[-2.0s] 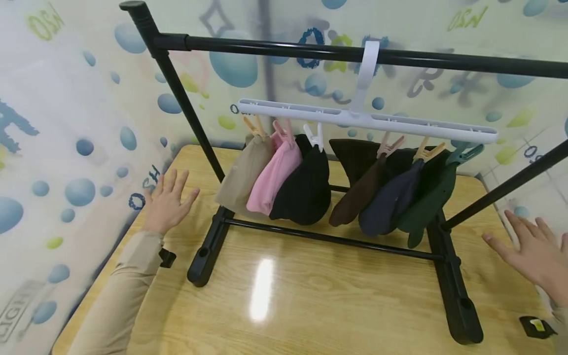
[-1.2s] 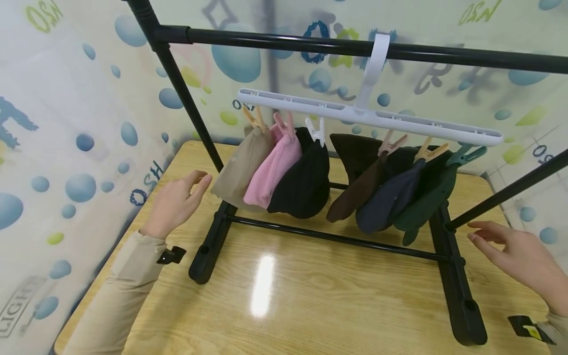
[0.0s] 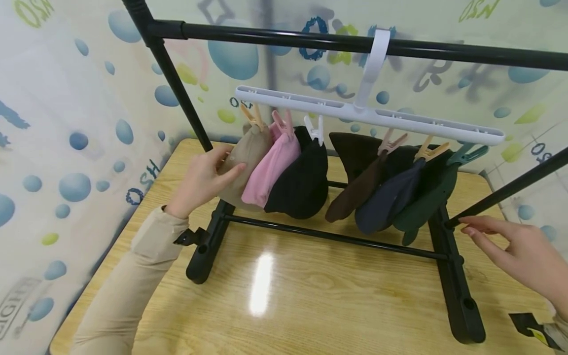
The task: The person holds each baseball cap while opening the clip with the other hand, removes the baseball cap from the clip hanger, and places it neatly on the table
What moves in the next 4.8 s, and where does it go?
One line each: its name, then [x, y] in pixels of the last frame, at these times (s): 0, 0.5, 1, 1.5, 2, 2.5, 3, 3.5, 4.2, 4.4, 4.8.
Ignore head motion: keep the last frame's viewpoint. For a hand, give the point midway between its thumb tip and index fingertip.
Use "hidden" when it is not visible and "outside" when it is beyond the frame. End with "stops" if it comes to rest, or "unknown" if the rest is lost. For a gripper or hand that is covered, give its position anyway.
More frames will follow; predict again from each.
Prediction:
beige baseball cap: [243, 169] [249, 167] [254, 168] [257, 169] [259, 173] [265, 177] [270, 180] [275, 179] [276, 175] [279, 174] [285, 181]
white clip hanger: [363, 112] [363, 112] [363, 112] [363, 112] [363, 112] [363, 112] [363, 112] [363, 112] [363, 112] [384, 115] [398, 116]
left hand: [237, 161] [240, 168] [244, 173] [245, 176] [247, 183] [255, 188] [262, 192] [266, 191] [268, 182] [271, 181] [286, 183]
right hand: [463, 225] [457, 218] [442, 201] [404, 189] [376, 189] [359, 192] [347, 193] [311, 180] [285, 149] [287, 144] [290, 145]

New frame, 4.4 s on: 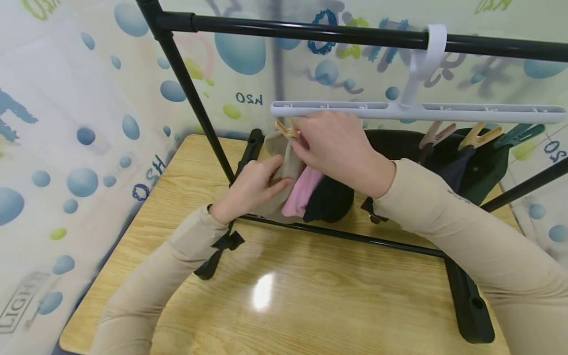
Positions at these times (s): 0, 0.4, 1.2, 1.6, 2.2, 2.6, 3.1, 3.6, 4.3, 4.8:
beige baseball cap: [288, 172] [294, 178] [297, 189] [302, 186] [302, 188] [303, 186] [306, 188] [303, 189] [289, 204] [277, 201]
white clip hanger: [407, 110] [423, 112] [428, 111] [429, 110] [429, 110] [427, 110] [431, 110] [426, 108] [434, 111] [434, 113]
left hand: [280, 179] [295, 181] [309, 183] [306, 190] [305, 189] [305, 188] [309, 190] [303, 192] [284, 192] [266, 182]
right hand: [297, 141] [301, 142] [290, 139] [295, 129] [292, 127] [294, 121] [299, 123] [302, 119] [308, 114] [302, 110]

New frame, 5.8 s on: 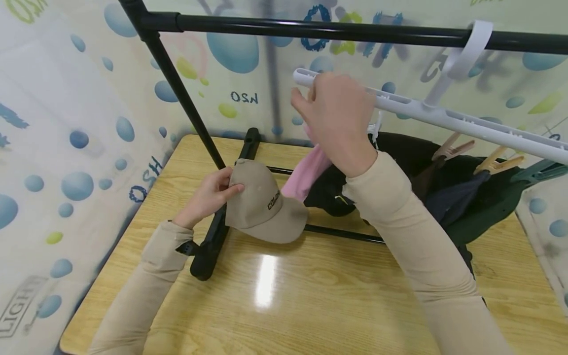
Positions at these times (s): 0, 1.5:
beige baseball cap: [263, 203] [250, 216]
white clip hanger: [428, 111] [408, 111]
left hand: [237, 185] [206, 214]

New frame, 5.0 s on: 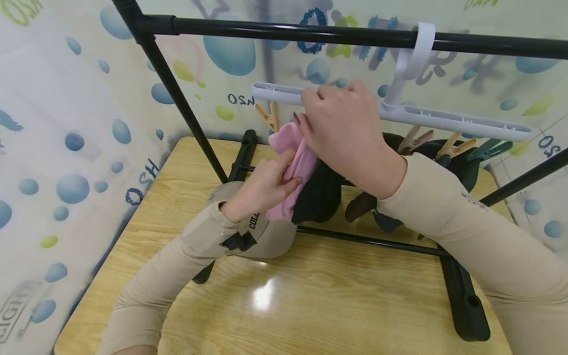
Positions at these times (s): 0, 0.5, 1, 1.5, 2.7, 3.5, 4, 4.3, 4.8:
pink baseball cap: [296, 171] [294, 173] [293, 181] [298, 184] [299, 196] [284, 208] [277, 209] [276, 213] [273, 215]
left hand: [293, 174] [296, 175] [301, 180] [305, 183] [288, 196] [272, 197] [258, 188] [250, 194] [244, 196]
right hand: [304, 110] [303, 126] [298, 126] [302, 125] [307, 124] [304, 115] [296, 118] [294, 118] [294, 113]

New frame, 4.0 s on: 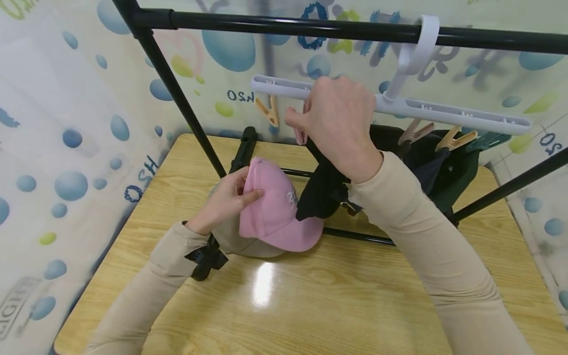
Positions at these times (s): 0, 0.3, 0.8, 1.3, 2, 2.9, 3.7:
pink baseball cap: [277, 207] [276, 211] [272, 213] [270, 214] [269, 213] [281, 220] [281, 220]
left hand: [258, 185] [250, 191] [244, 194] [243, 195] [237, 196] [251, 181] [328, 167]
right hand: [296, 115] [295, 115] [294, 110] [337, 109] [394, 117] [409, 116] [413, 116]

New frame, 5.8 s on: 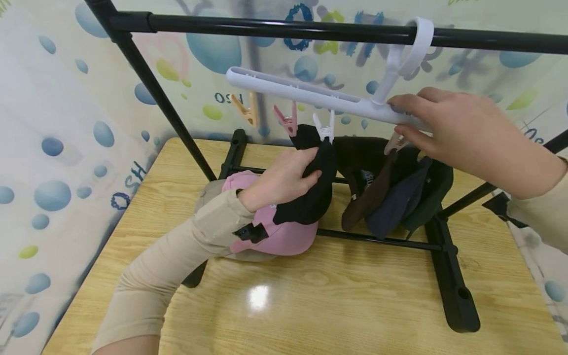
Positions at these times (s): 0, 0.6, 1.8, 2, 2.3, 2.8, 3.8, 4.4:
black baseball cap: [311, 186] [307, 185] [307, 181] [305, 181] [303, 182] [302, 189] [286, 206] [284, 215]
white clip hanger: [373, 109] [364, 105] [368, 100] [368, 100] [370, 99] stops
left hand: [314, 171] [311, 168] [315, 162] [314, 163] [312, 164] [311, 173] [283, 182] [261, 192]
right hand: [392, 120] [350, 132] [319, 111] [320, 110] [321, 108] [326, 105] stops

